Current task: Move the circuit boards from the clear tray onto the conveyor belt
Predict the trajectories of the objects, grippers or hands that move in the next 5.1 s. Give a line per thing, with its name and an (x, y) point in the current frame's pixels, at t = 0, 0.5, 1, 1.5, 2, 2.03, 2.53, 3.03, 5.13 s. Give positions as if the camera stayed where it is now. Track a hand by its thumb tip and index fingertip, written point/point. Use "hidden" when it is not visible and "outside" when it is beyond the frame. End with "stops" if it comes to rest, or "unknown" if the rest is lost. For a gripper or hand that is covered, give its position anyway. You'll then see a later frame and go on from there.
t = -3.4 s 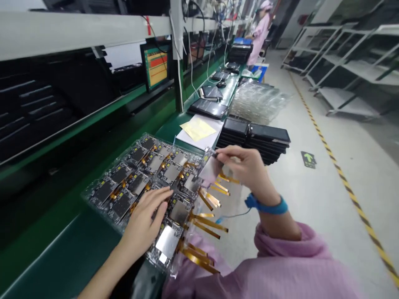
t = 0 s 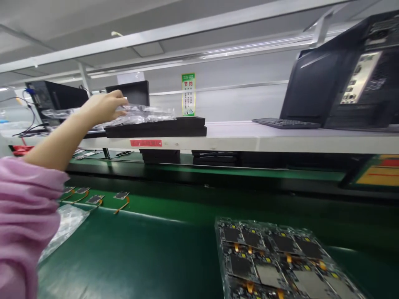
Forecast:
clear plastic tray: (118, 115) (141, 83) outside outside outside outside (269, 292) outside (261, 286)
left hand: (129, 108)/(125, 104) (127, 85)/(135, 87) outside (216, 289)/(240, 297) (218, 273)/(233, 280) (219, 269)/(232, 276) outside outside unknown

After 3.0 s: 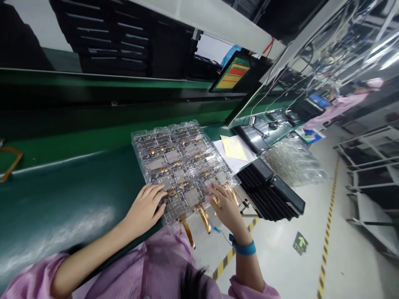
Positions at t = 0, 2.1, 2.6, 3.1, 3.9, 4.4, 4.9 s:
clear plastic tray: (182, 168) (176, 161) stops
circuit board with orange ribbon cable: hidden (51, 128) (51, 128) (79, 135) (147, 134) (155, 141) (151, 141)
circuit board with orange ribbon cable: hidden outside outside outside (23, 159) (44, 159) (61, 155)

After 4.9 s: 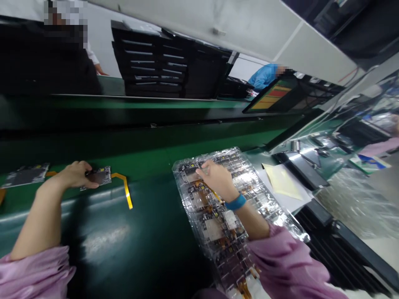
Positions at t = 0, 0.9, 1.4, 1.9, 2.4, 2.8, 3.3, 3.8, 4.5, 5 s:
circuit board with orange ribbon cable: (103, 183) (172, 190) (208, 171) stops
circuit board with orange ribbon cable: (26, 175) (26, 175) (53, 170) (74, 167) (95, 163) (129, 156) (228, 178) (224, 164) stops
circuit board with orange ribbon cable: (46, 177) (46, 177) (46, 177) (46, 177) (46, 177) (46, 177) (46, 177) (46, 177) (75, 172) (88, 174)
right hand: (199, 170)/(204, 168) (190, 177)/(190, 183) (220, 168)/(219, 174) (217, 169)/(218, 167) (210, 168)/(210, 166) (191, 183)/(189, 189) (245, 167)/(240, 170) (232, 164)/(230, 162) (235, 162)/(237, 159) (241, 161)/(234, 161)

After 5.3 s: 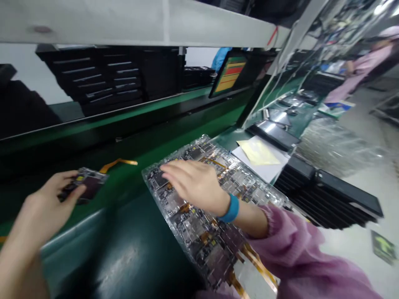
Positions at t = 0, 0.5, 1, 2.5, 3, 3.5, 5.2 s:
circuit board with orange ribbon cable: (86, 184) (174, 175) (211, 148) (203, 147) stops
circuit board with orange ribbon cable: hidden hidden hidden (42, 215) (81, 197) (138, 220) (172, 197)
left hand: (85, 187)/(78, 176) (147, 197)/(140, 174) (142, 192)/(139, 176) (53, 214)/(36, 211) (103, 191)/(94, 176) (144, 209)/(143, 196) unknown
right hand: (166, 172)/(162, 168) (183, 153)/(179, 154) (220, 145)/(219, 143) (209, 154)/(202, 153) (179, 200)/(171, 194) (171, 196)/(175, 202) unknown

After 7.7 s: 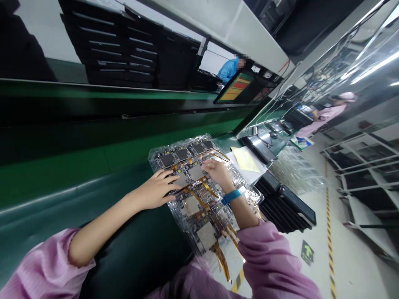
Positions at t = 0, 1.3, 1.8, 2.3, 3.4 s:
circuit board with orange ribbon cable: hidden outside outside (89, 140) (220, 163)
left hand: (175, 197)/(181, 189) outside outside (84, 143)/(80, 141) (168, 201)/(174, 191)

